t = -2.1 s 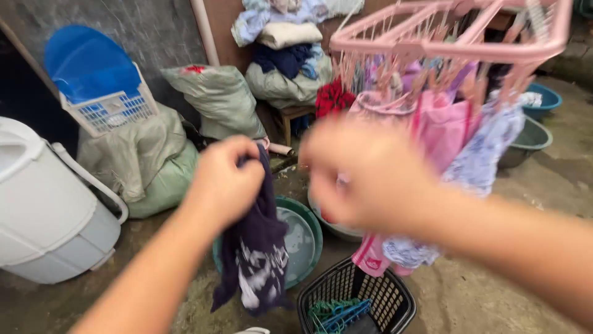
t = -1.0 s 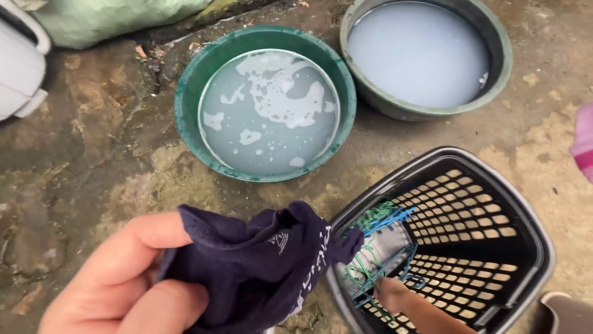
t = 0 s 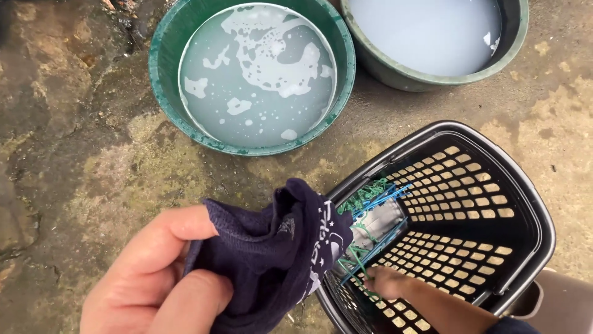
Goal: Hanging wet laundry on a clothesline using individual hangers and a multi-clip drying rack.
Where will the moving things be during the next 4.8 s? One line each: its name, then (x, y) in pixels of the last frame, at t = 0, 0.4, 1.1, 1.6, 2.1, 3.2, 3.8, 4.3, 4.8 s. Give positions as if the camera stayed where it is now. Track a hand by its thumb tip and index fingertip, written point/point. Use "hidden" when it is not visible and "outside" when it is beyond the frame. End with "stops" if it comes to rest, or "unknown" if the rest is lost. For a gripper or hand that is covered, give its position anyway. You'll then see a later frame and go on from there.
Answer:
navy printed shirt: (269, 255) (267, 237) (292, 222) (308, 220) (305, 225) (312, 231) (309, 237) (277, 280) hidden
green plastic hanger: (359, 260) (355, 253) (356, 252) (355, 254) (413, 280) (381, 251) (436, 264) (466, 294) hidden
left hand: (231, 286)/(257, 229) (235, 266)/(255, 231) (354, 256)/(307, 250) (326, 266)/(306, 251) (335, 260)/(312, 255) (343, 265)/(321, 260) (344, 269)/(319, 267) (226, 324)/(267, 294) unknown
right hand: (366, 285)/(366, 291) (334, 236)/(330, 224) (348, 217)/(347, 220) (338, 207)/(342, 213) (453, 310)/(470, 321) (392, 235)/(393, 235) (434, 237)/(438, 255) outside/(459, 283) unknown

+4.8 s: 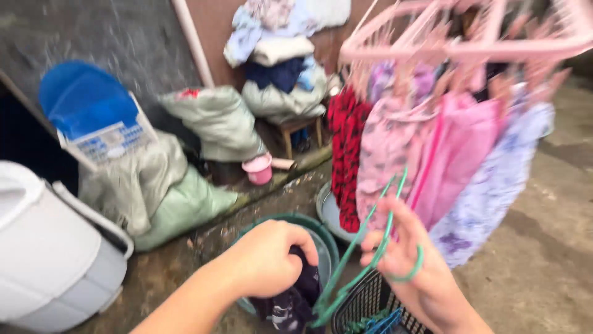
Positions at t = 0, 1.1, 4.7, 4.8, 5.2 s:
navy printed shirt: (289, 297) outside hidden hidden hidden
green plastic hanger: (371, 250) outside hidden hidden hidden
left hand: (285, 259)/(312, 269) outside unknown
right hand: (388, 264)/(387, 200) outside unknown

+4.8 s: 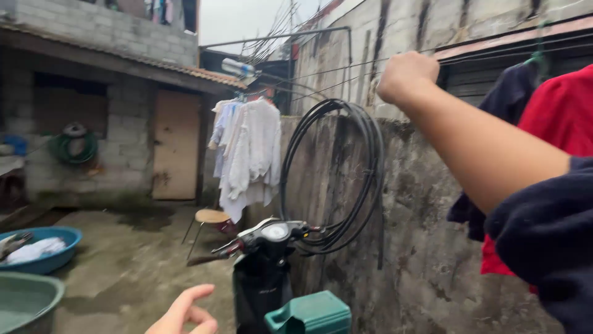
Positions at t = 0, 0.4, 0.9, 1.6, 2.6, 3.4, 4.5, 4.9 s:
right hand: (388, 83)/(393, 78) outside unknown

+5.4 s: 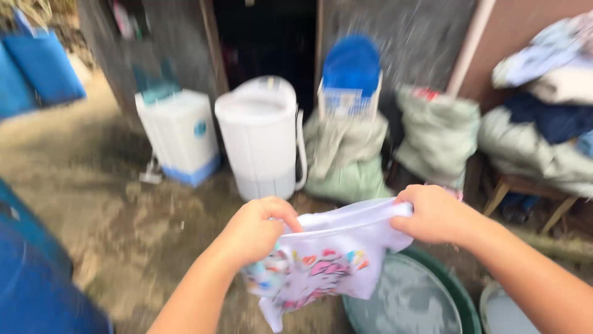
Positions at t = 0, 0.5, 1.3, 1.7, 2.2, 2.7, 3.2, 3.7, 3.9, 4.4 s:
white Hello Kitty T-shirt: (329, 260) (389, 153) (585, 99) outside outside (541, 238) outside outside outside outside
light blue baby socks: (266, 274) hidden hidden hidden outside (464, 123) (398, 113) outside hidden hidden
left hand: (273, 229)/(298, 234) (325, 90)/(347, 107) outside outside outside (474, 72)/(510, 65) (449, 17)/(447, 33) (561, 74)/outside outside outside
right hand: (392, 221)/(400, 215) (516, 87)/(479, 102) unknown

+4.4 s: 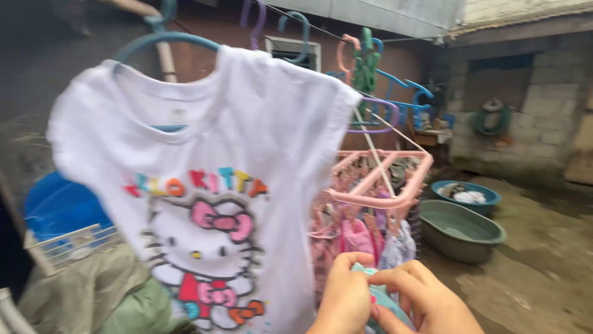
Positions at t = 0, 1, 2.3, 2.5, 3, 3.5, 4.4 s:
light blue baby socks: (382, 302) (443, 269) (355, 226) (360, 223) (370, 223) hidden hidden
left hand: (357, 286)/(369, 260) (420, 245)/(420, 244) (341, 225)/(312, 223) (349, 225)/(322, 221) (369, 214)/(355, 215) (443, 330)/(453, 331) outside
right hand: (369, 309)/(366, 285) (438, 234)/(429, 227) (369, 181)/(369, 178) (371, 184)/(373, 180) (377, 202)/(378, 197) (411, 265)/(401, 255) outside

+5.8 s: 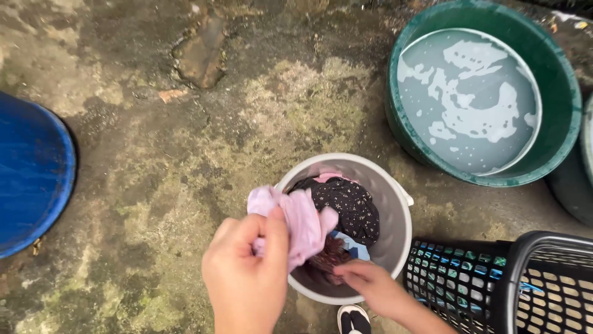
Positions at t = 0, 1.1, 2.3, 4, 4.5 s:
light pink garment: (295, 225) outside hidden hidden hidden

